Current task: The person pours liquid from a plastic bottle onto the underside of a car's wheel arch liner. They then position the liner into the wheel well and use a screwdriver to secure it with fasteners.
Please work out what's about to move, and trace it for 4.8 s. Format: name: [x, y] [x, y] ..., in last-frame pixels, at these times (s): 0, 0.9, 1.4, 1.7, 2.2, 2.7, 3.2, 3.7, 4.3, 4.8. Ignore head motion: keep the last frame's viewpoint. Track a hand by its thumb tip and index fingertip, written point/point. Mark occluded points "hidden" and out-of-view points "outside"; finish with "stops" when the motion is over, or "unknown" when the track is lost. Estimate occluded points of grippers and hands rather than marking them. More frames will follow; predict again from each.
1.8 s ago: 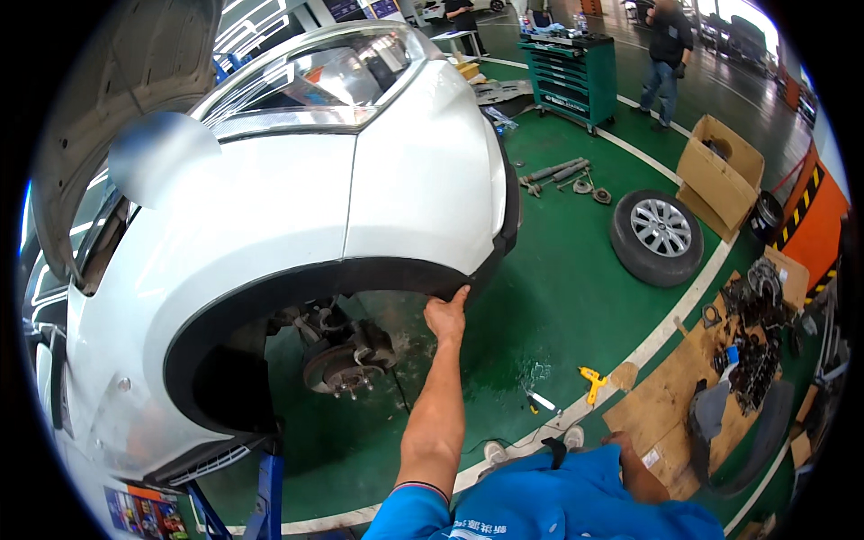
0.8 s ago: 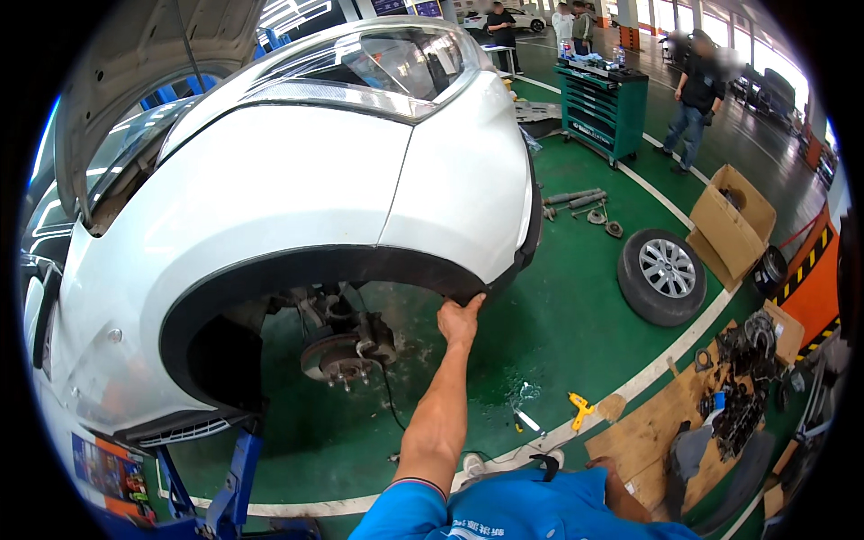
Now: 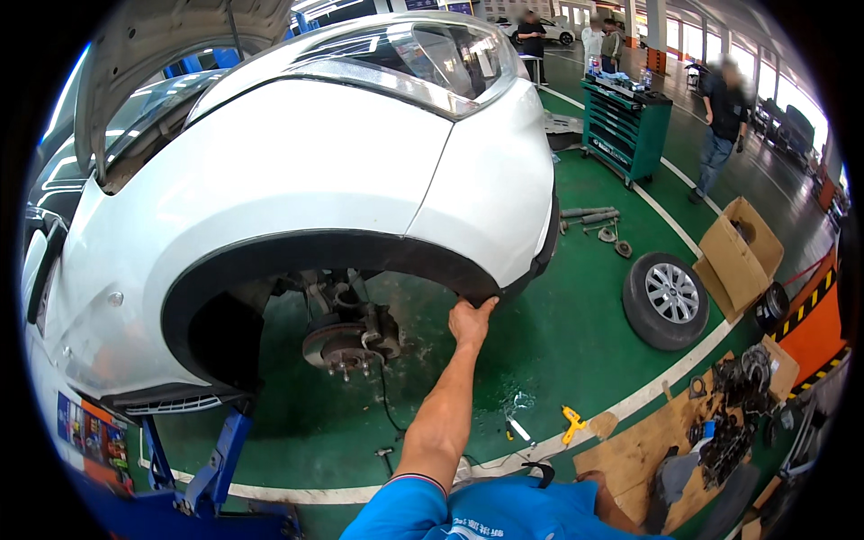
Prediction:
left hand: [497, 299]/[474, 311] [508, 297]/[487, 295] [509, 296]/[488, 300] [508, 294]/[487, 296] [508, 296]/[487, 299] [511, 295]/[491, 304] [503, 295]/[480, 306] [499, 294]/[476, 308] [496, 295]/[479, 298] [499, 292]/[482, 294]
right hand: [577, 478]/[577, 479] [416, 223]/[434, 214] [389, 215]/[422, 212] [423, 216]/[432, 209] [532, 316]/[535, 312] [585, 470]/[587, 473] [582, 478]/[580, 481] [588, 479]/[582, 480] [579, 477]/[577, 479] [576, 478]/[576, 481]

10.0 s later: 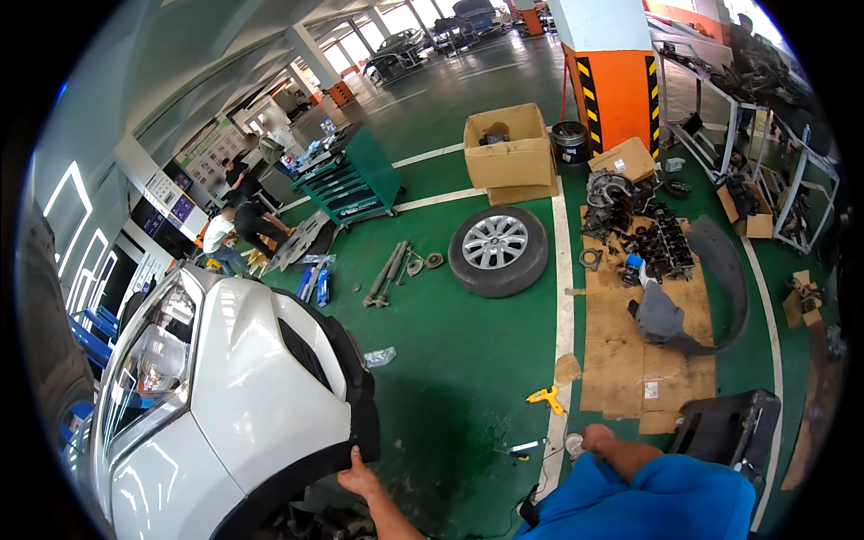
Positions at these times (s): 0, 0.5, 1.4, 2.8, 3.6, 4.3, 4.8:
left hand: [355, 447]/[355, 463] [354, 445]/[353, 460] [354, 445]/[357, 468] [372, 441]/[366, 458] [377, 444]/[370, 455] [376, 446]/[370, 456] [387, 446]/[380, 455]
right hand: [585, 444]/[586, 441] [588, 440]/[587, 437] [581, 441]/[581, 440] [601, 459]/[600, 455] [622, 459]/[623, 455] [635, 473]/[633, 470] [634, 464]/[636, 464]

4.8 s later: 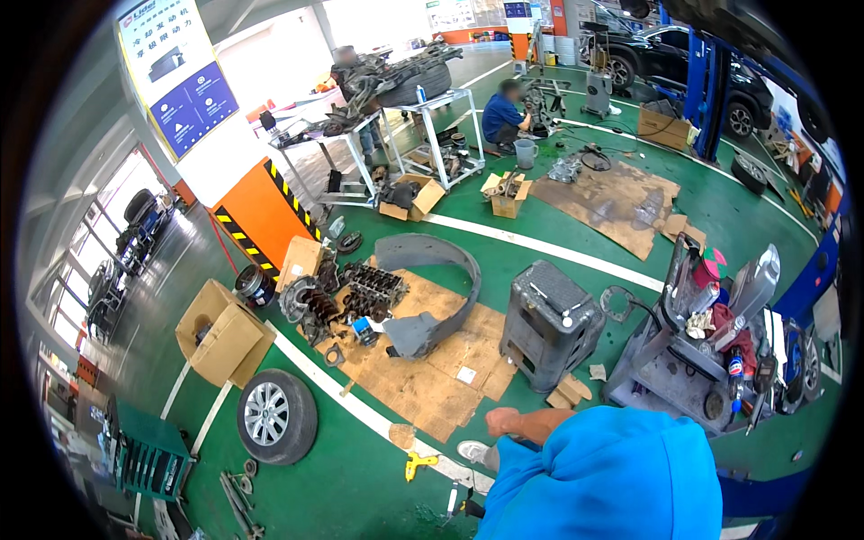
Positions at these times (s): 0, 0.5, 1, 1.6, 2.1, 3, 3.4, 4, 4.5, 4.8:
left hand: outside outside outside outside outside outside outside [306, 504]/[303, 521] [330, 487]/[317, 498] [316, 501]/[306, 512]
right hand: [490, 430]/[492, 428] [489, 437]/[487, 437] [489, 437]/[488, 436] [490, 437]/[491, 435] [488, 441]/[486, 440] [491, 439]/[489, 438] [488, 432]/[486, 430] [521, 435]/[520, 433] [493, 425]/[492, 423] [520, 432]/[518, 430]

